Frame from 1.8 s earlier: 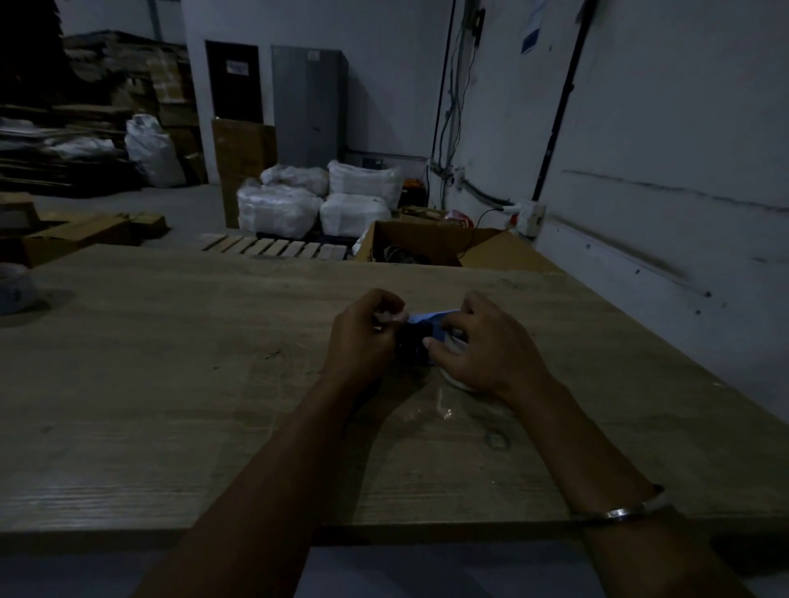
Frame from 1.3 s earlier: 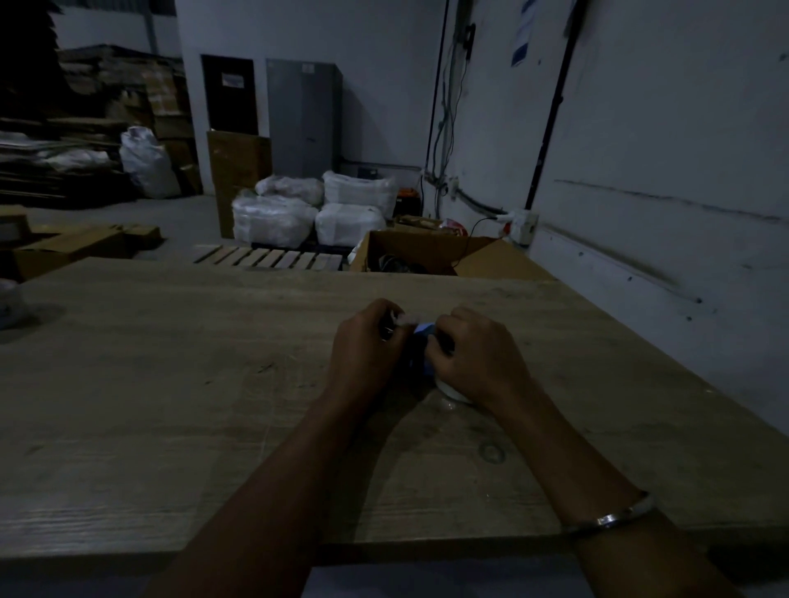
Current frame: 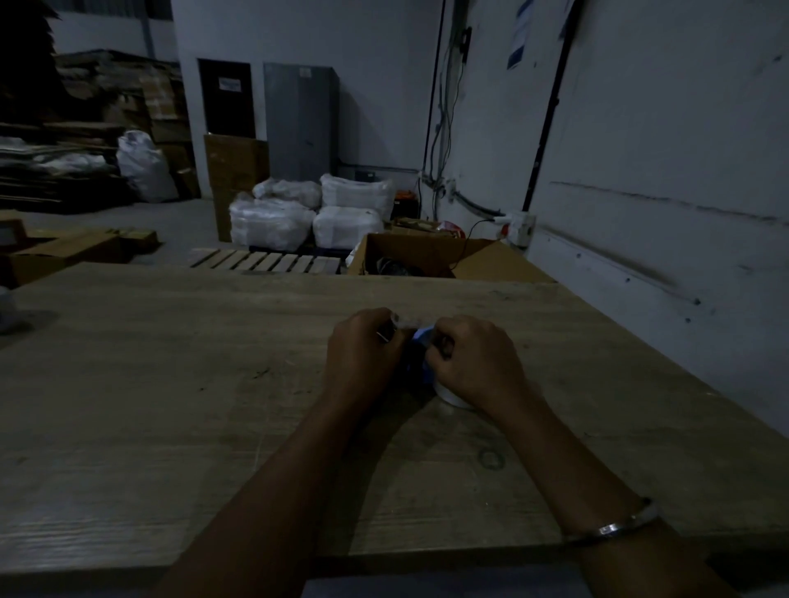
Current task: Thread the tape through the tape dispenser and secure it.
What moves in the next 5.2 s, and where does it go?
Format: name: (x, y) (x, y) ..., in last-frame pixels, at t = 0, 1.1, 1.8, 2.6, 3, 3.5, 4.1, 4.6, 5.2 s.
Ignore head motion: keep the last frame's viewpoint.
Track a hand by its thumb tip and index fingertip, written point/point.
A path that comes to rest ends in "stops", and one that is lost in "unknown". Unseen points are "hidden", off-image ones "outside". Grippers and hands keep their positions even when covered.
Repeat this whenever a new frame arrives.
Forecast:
blue tape dispenser with clear tape roll: (425, 358) (431, 367) (431, 368) (426, 367) (433, 371) (434, 375) (427, 372) stops
left hand: (410, 325)/(404, 331) (406, 340)/(402, 343) (403, 343)/(401, 342) (400, 354)/(399, 348) (403, 359)/(406, 355) (409, 359)/(407, 356) (392, 347)/(393, 343) stops
right hand: (427, 346)/(434, 343) (423, 345)/(424, 338) (423, 341)/(425, 345) (422, 338)/(422, 337) (422, 345)/(416, 341) (421, 345)/(419, 342) (419, 351)/(419, 343) (419, 352)/(422, 351) (410, 346)/(423, 354)

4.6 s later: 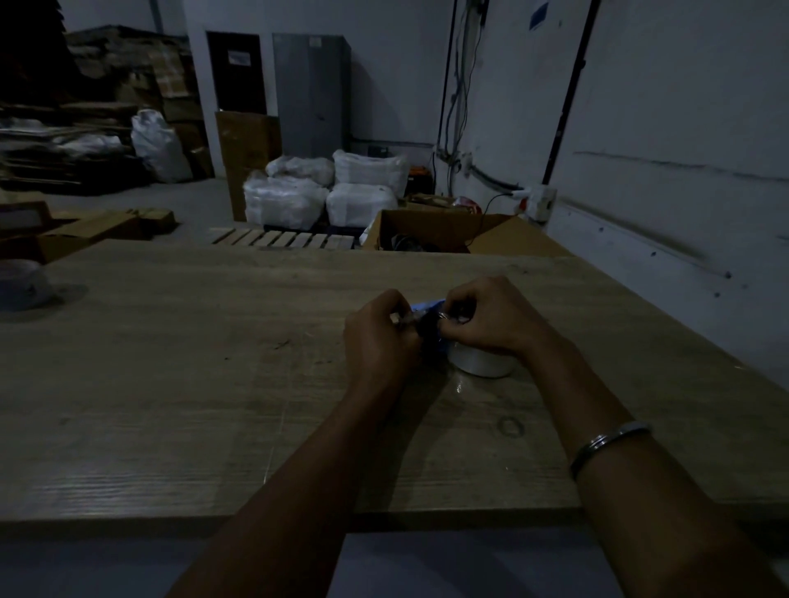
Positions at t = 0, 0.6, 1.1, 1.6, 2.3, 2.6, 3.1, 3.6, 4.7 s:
left hand: (410, 317)/(413, 314) (411, 318)/(413, 315) (414, 319)/(415, 319) (421, 330)/(420, 333) (436, 344)/(423, 323) (426, 322)/(422, 320) (414, 319)/(411, 320) (416, 324)/(417, 325) (419, 319)/(416, 319)
right hand: (438, 324)/(440, 323) (428, 317)/(442, 326) (439, 306)/(439, 311) (436, 305)/(444, 316) (438, 306)/(442, 314) (438, 307)/(440, 314) (440, 309)/(440, 313) stops

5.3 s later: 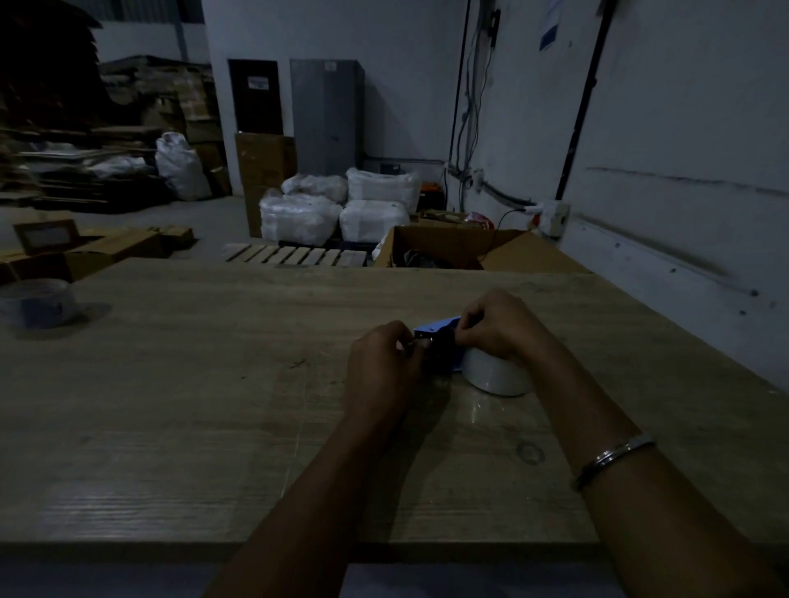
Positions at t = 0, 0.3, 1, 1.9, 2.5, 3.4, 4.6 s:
left hand: (419, 340)/(416, 343) (421, 343)/(418, 349) (411, 349)/(408, 355) (419, 348)/(430, 340) (411, 344)/(414, 355) (442, 362)/(415, 361) (392, 353)/(389, 353)
right hand: (457, 338)/(454, 337) (461, 345)/(454, 338) (468, 313)/(471, 333) (445, 354)/(450, 335) (432, 361)/(453, 338) (437, 357)/(461, 335) (444, 361)/(458, 333)

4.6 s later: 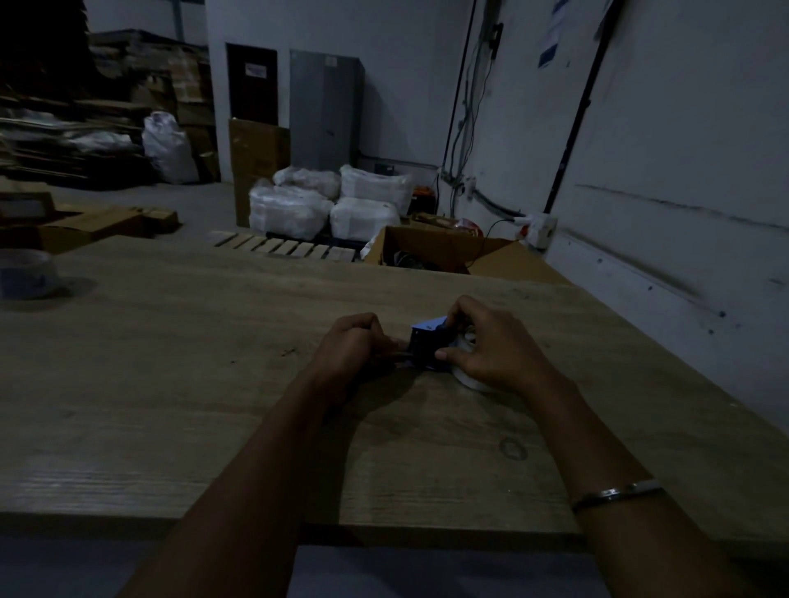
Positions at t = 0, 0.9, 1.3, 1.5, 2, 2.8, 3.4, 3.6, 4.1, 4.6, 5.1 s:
blue tape dispenser with clear tape roll: (446, 345) (449, 343) (449, 343) (450, 343) (452, 344) (459, 349) (462, 350) (461, 355) stops
left hand: (385, 346)/(383, 345) (422, 348)/(410, 347) (410, 346)/(398, 351) (407, 347)/(395, 351) (400, 348)/(392, 351) (402, 346)/(401, 352) (387, 328)/(376, 323) (375, 318)/(354, 307) (371, 314)/(340, 313) (339, 322)/(361, 316) (330, 309)/(328, 306)
right hand: (435, 356)/(450, 330) (432, 356)/(452, 329) (430, 356)/(460, 325) (432, 357)/(460, 321) (432, 355)/(464, 320) (444, 347)/(460, 329) (477, 335)/(471, 306) (476, 343)/(472, 329) (479, 363)/(490, 351) (463, 353)/(486, 356) (471, 356)/(504, 364)

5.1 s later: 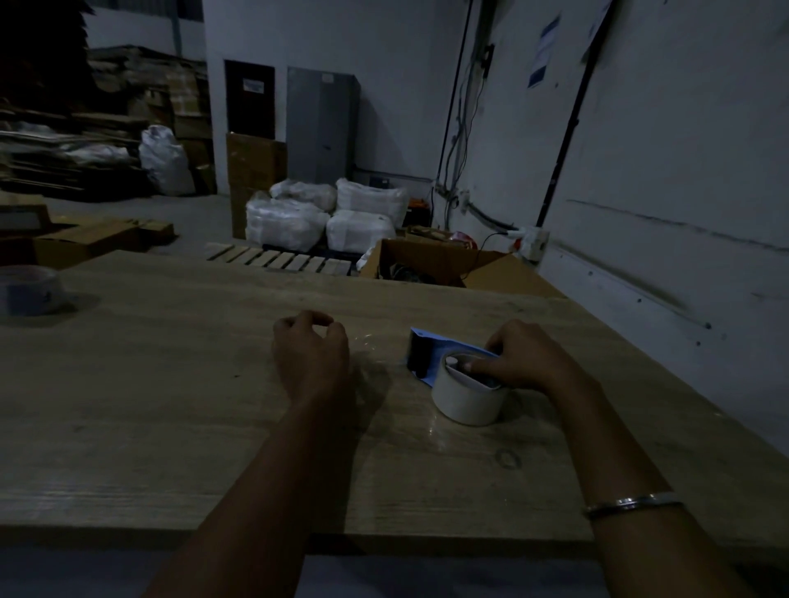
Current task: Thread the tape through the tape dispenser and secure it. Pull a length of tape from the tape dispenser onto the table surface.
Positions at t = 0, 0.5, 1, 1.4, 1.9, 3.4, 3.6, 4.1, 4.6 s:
blue tape dispenser with clear tape roll: (457, 374) (459, 374) (460, 346) (428, 348) (424, 359) (432, 365) stops
left hand: (332, 324)/(329, 320) (332, 324)/(328, 320) (347, 326)/(343, 321) (352, 326)/(347, 323) (359, 326)/(360, 325) (409, 330)/(406, 320) (410, 323)/(407, 327) (407, 312)/(401, 329) (403, 332)/(395, 304)
right hand: (468, 369)/(500, 376) (486, 376)/(499, 378) (483, 326)/(489, 333) (432, 320)/(433, 321) (405, 315)/(423, 336) (404, 313)/(420, 341) (404, 314)/(424, 345) (402, 316)/(424, 348) (404, 318)/(434, 337)

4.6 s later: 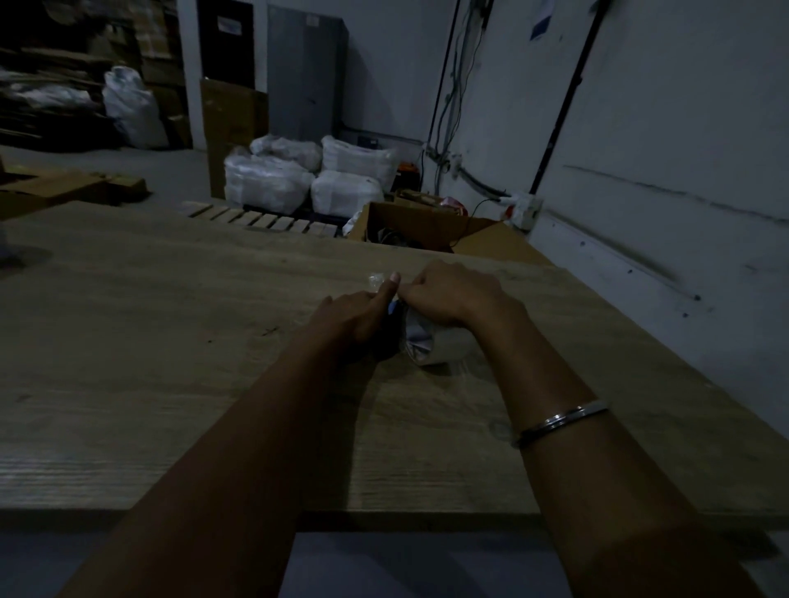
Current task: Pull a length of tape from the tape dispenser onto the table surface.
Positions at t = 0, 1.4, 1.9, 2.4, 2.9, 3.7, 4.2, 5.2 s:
blue tape dispenser with clear tape roll: (423, 333) (430, 344) (439, 353) (451, 371) (452, 369) (474, 394) (492, 412) (529, 460)
left hand: (393, 298)/(385, 267) (401, 271)/(402, 327) (412, 288)/(403, 338) (411, 317)/(406, 352) (371, 347)/(346, 322) (374, 359)/(344, 323) (384, 377)/(349, 339) (387, 378)/(354, 345)
right hand: (394, 281)/(426, 302) (398, 303)/(414, 308) (404, 308)/(419, 316) (406, 333)/(424, 336) (413, 339)/(430, 338) (427, 364)/(444, 348) (432, 373)/(456, 373) (460, 419)/(488, 412)

